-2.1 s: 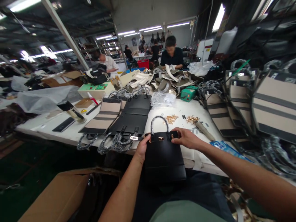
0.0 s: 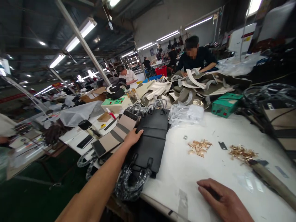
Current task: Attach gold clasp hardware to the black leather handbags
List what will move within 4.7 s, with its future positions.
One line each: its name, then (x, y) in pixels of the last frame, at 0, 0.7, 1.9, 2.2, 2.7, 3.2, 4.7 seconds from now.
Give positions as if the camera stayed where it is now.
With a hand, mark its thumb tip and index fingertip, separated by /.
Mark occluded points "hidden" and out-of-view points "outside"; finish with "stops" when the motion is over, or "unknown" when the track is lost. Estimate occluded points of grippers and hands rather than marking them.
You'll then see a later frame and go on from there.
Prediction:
black leather handbag with beige lining: (150, 139) (152, 140) outside (187, 221) (196, 220) outside outside
small gold clasp piece: hidden hidden hidden hidden hidden (214, 163) (176, 186)
left hand: (142, 131)/(137, 129) (153, 121)/(147, 120) (163, 195)/(159, 180) (168, 186)/(163, 176) (176, 177)/(173, 175) (171, 175)/(170, 178) (167, 183)/(172, 185)
right hand: (200, 190)/(198, 190) (201, 186)/(199, 189) (218, 221)/(204, 200) (212, 216)/(212, 217) (201, 156)/(201, 154) (211, 165)/(214, 165) (177, 194)/(179, 187)

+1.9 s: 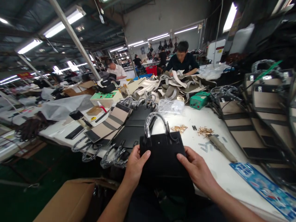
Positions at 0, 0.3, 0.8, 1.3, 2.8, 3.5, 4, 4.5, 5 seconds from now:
black leather handbag with beige lining: (164, 162) (165, 167) (171, 165) (172, 168) (166, 176) (166, 177) (168, 179) (169, 182) (173, 183)
small gold clasp piece: hidden hidden hidden (184, 133) (159, 151) (159, 152) (159, 153) (159, 154) (160, 152)
left hand: (150, 150)/(147, 145) (154, 151)/(150, 148) (159, 145)/(158, 146) (156, 144)/(156, 147) (154, 150)/(157, 152) stops
right hand: (179, 152)/(175, 148) (179, 160)/(181, 163) (178, 133)/(179, 133) (182, 133)/(185, 135) (160, 154)/(161, 152) (159, 153)/(160, 152) (159, 155)/(160, 153) (159, 155)/(161, 150) (159, 154)/(159, 149)

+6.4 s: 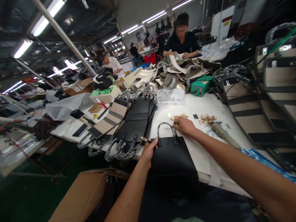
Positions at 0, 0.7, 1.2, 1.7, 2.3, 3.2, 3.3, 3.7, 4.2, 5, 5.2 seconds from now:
black leather handbag with beige lining: (172, 162) (169, 165) (170, 167) (170, 167) (167, 170) (171, 165) (171, 165) (172, 164) (171, 164) (172, 168) (172, 168)
small gold clasp piece: (175, 122) (175, 131) (177, 134) (174, 133) (176, 147) (183, 143) (183, 144) (183, 145) (182, 144) stops
left hand: (159, 139)/(162, 140) (158, 144)/(159, 143) (158, 144)/(159, 145) (158, 144)/(160, 145) (160, 146)/(162, 147) (160, 145)/(162, 146) (160, 144)/(162, 145) (160, 145)/(162, 145) (160, 145)/(162, 144) (163, 148)/(161, 144) (164, 150)/(161, 145)
right hand: (174, 126)/(174, 126) (175, 131)/(177, 132) (171, 134)/(173, 134) (176, 131)/(178, 131) (175, 145)/(179, 147) (183, 145)/(183, 144) (183, 146)/(184, 145) (183, 147)/(185, 147) (182, 147)/(183, 144) (182, 146)/(181, 146) (181, 147)/(180, 146)

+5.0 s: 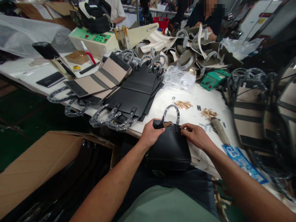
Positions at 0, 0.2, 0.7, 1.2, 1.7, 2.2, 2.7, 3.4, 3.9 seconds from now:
right hand: (183, 131)/(180, 130) (182, 132)/(179, 130) (183, 132)/(181, 129) (184, 131)/(185, 131) (185, 130)/(185, 129) (186, 132)/(186, 132) (183, 130)/(185, 124) (185, 129)/(182, 128) (205, 113)/(203, 111)

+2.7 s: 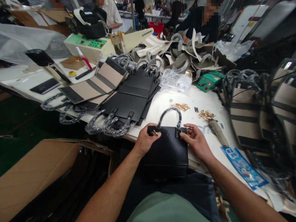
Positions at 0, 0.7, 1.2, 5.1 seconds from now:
left hand: (162, 134)/(158, 128) (161, 132)/(157, 127) (163, 129)/(159, 124) (166, 137)/(164, 134)
right hand: (181, 133)/(183, 128) (183, 133)/(180, 132) (203, 115)/(200, 113) unknown

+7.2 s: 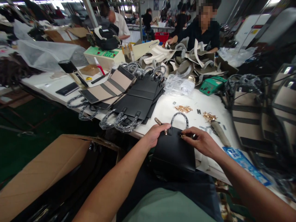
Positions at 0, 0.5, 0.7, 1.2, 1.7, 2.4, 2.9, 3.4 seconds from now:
small gold clasp piece: (183, 135) (182, 132) (181, 132) (176, 130) (177, 131) (177, 131) (176, 132) hidden
right hand: (185, 137)/(182, 134) (183, 133)/(182, 130) (183, 134)/(181, 131) (180, 134)/(175, 130) (179, 133)/(175, 131) (179, 133)/(175, 131) (177, 134)/(176, 134) (177, 134)/(173, 132)

